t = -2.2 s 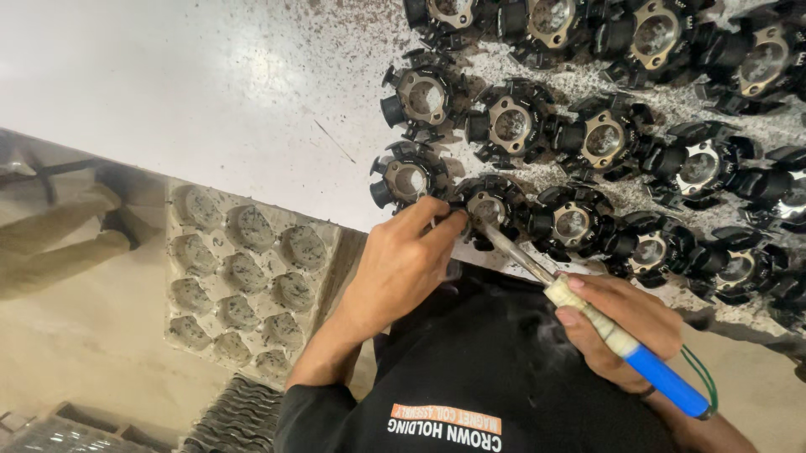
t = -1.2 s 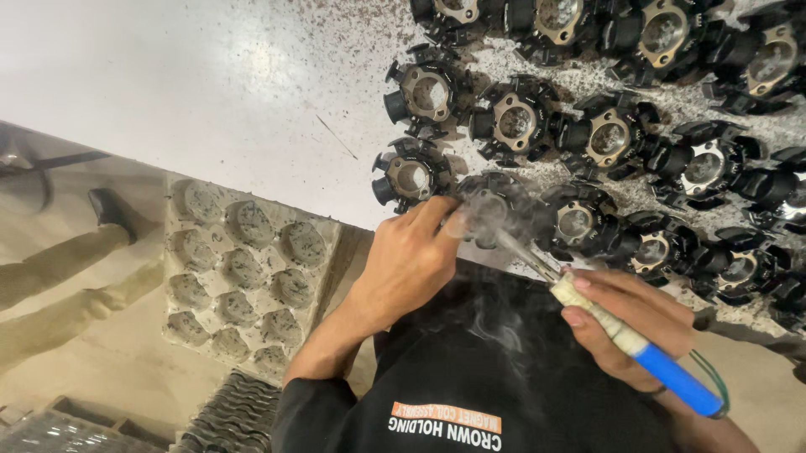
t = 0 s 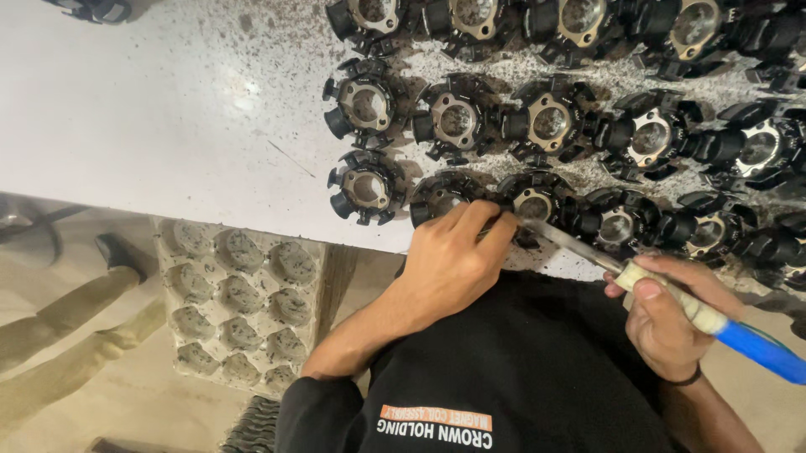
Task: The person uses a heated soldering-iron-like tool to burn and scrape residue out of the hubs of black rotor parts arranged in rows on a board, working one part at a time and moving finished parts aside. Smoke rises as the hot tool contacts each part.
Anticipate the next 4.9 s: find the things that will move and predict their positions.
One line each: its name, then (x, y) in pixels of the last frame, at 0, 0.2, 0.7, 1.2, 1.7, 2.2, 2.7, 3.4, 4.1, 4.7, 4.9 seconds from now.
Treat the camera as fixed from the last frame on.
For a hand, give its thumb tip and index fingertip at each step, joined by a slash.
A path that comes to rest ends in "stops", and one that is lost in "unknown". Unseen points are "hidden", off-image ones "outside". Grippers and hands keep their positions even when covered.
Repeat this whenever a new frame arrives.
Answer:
blue-handled soldering iron: (661, 292) (664, 285) (665, 290) (675, 287) (703, 279) (684, 223) (680, 220) (682, 219) (679, 217) (744, 87) (729, 89)
thin solder wire: (501, 219) (503, 216) (502, 214) (504, 212) (492, 227) (511, 121) (518, 113) (520, 120) (522, 108) outside (520, 12)
left hand: (497, 240)/(511, 216) (489, 248)/(509, 215) (488, 244)/(507, 215) (488, 240)/(509, 214) (478, 247)/(500, 217) (495, 149)/(522, 115) (509, 145)/(518, 129) (502, 150)/(520, 127) (505, 144)/(523, 118) (522, 7)/outside (503, 45)/(529, 19)
right hand: (650, 283)/(642, 268) (648, 274)/(640, 265) (655, 285)/(655, 266) (659, 280)/(649, 264) (701, 272)/(694, 261) (669, 203)/(673, 189) (663, 198)/(667, 184) (666, 200)/(678, 184) (664, 204)/(673, 186) (719, 64)/(724, 43) (700, 69)/(705, 48)

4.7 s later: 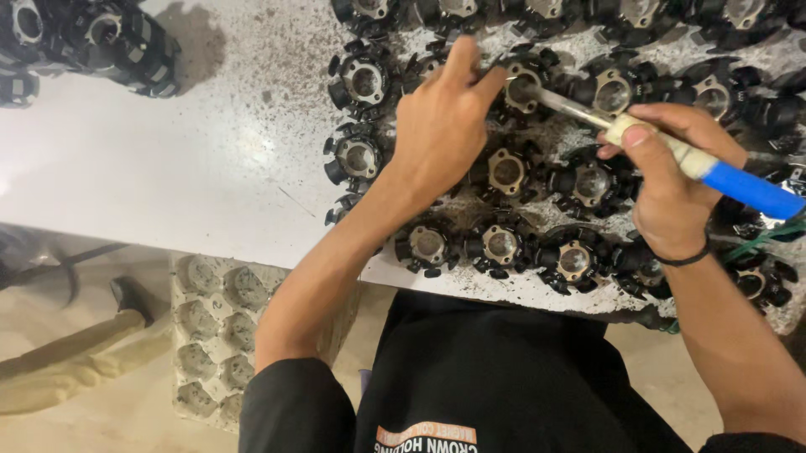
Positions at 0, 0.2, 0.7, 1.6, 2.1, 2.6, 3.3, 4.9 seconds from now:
blue-handled soldering iron: (661, 146) (650, 148) (655, 144) (662, 144) (683, 141) (689, 40) (679, 39) outside
thin solder wire: (491, 72) (485, 89) (497, 79) (496, 83) (496, 74) (502, 43) outside hidden
left hand: (480, 87)/(511, 57) (473, 113)/(492, 94) (480, 108)/(494, 93) (484, 110)/(494, 99) (484, 106)/(498, 75) unknown
right hand: (638, 129)/(641, 112) (624, 132)/(627, 116) (630, 124)/(630, 113) (631, 128)/(635, 114) (661, 119)/(659, 107) (664, 21)/(660, 11) (647, 24)/(639, 7) outside

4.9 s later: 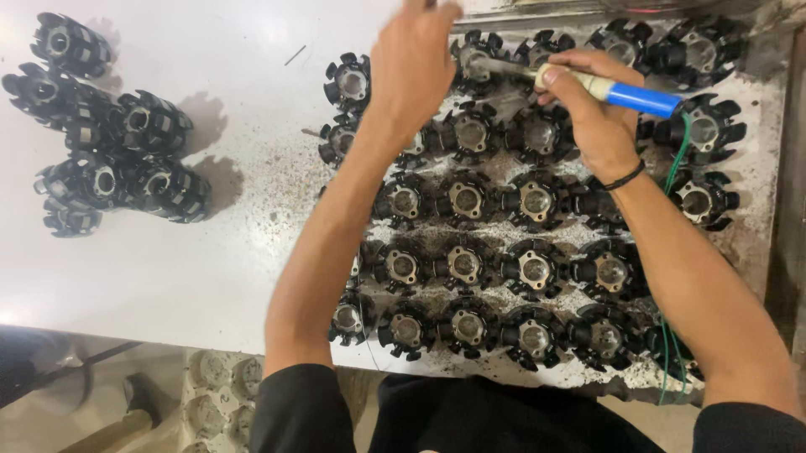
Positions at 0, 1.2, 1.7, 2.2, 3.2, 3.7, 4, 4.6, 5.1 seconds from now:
blue-handled soldering iron: (579, 84) (584, 84) (588, 81) (656, 104) (655, 103) (656, 103) (677, 97) (652, 172) (654, 177)
thin solder wire: hidden (373, 308) (368, 319) (416, 238) (517, 67) (520, 60) (524, 51) (517, 132) (517, 133)
right hand: (550, 70)/(546, 55) (550, 75)/(548, 62) (567, 63)/(564, 47) (632, 91)/(631, 78) (629, 88)/(626, 77) (631, 89)/(628, 77) (652, 79)/(649, 65) (624, 160)/(622, 144) (623, 161)/(618, 149)

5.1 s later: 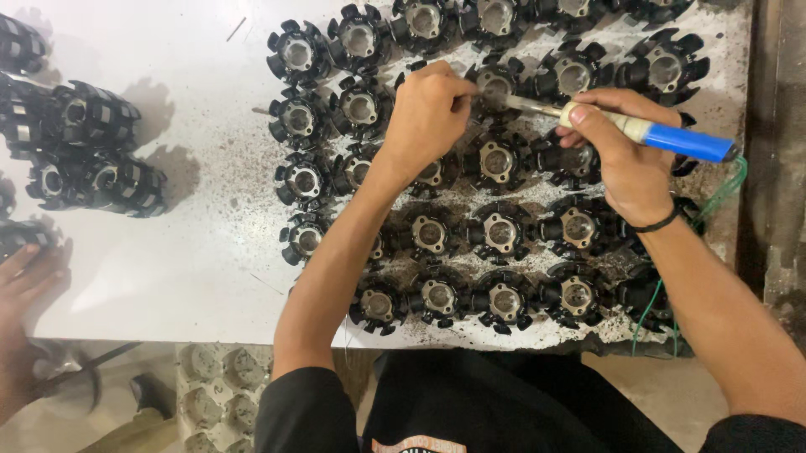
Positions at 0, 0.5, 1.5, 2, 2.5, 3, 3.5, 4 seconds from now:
blue-handled soldering iron: (615, 125) (620, 117) (615, 214) (602, 204) (599, 210) (601, 211) (621, 293) (605, 292)
thin solder wire: (475, 93) (477, 89) (474, 151) (481, 153) (476, 147) (477, 147) (477, 214) (487, 220)
left hand: (463, 98)/(476, 88) (468, 101)/(475, 92) (464, 159)/(472, 154) (468, 159)/(480, 152) (468, 159)/(476, 155) (469, 160)/(474, 156) (465, 222)/(471, 214) (477, 234)/(483, 225)
right hand: (582, 110)/(577, 99) (591, 106)/(586, 95) (590, 200)/(588, 182) (576, 194)/(572, 178) (575, 197)/(576, 178) (577, 199)/(577, 180) (603, 271)/(603, 252) (580, 277)/(579, 258)

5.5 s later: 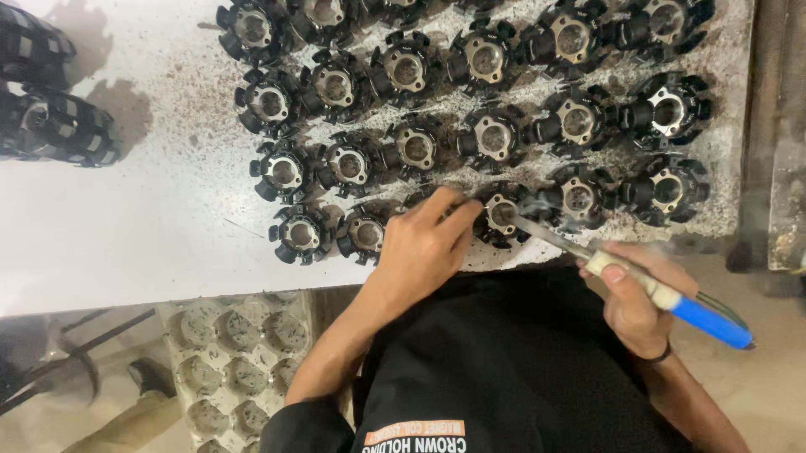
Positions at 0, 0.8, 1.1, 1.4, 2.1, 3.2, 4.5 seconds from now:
blue-handled soldering iron: (630, 278) (608, 292) (612, 289) (620, 285) hidden outside outside
thin solder wire: (477, 204) (482, 218) (482, 219) (483, 219) (522, 267) (576, 259) (640, 272)
left hand: (464, 220)/(472, 203) (474, 244)/(483, 222) (473, 241)/(483, 218) (471, 241)/(482, 219) (515, 266)/(511, 261) (560, 262)/(579, 259) (629, 270)/(639, 267)
right hand: (620, 264)/(610, 245) (586, 275)/(583, 256) (591, 273)/(589, 255) (595, 272)/(591, 255) outside outside (773, 272)/outside

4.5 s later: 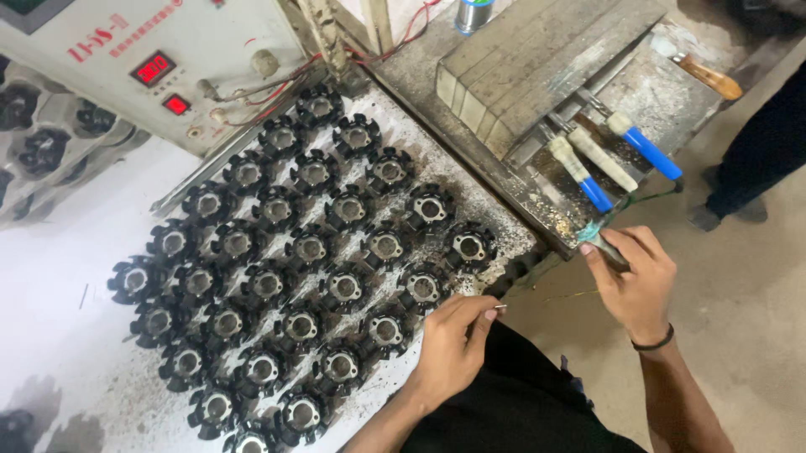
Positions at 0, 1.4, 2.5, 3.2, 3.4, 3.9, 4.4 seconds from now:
white soldering iron with teal collar: (600, 243) (524, 316) (526, 316) (523, 310) (532, 260) (467, 254) (463, 242)
thin solder wire: (500, 307) (411, 308) (413, 310) (415, 307) (389, 306) (380, 269) (376, 273)
left hand: (492, 311)/(497, 304) (413, 324)/(413, 309) (419, 336)/(415, 314) (421, 331)/(414, 307) (386, 330)/(386, 303) (379, 291)/(377, 274) (382, 286)/(384, 273)
right hand: (581, 247)/(600, 235) (525, 319)/(512, 310) (532, 316)/(517, 308) (536, 305)/(520, 301) (538, 259)/(523, 254) (466, 254)/(457, 244) (465, 241)/(458, 240)

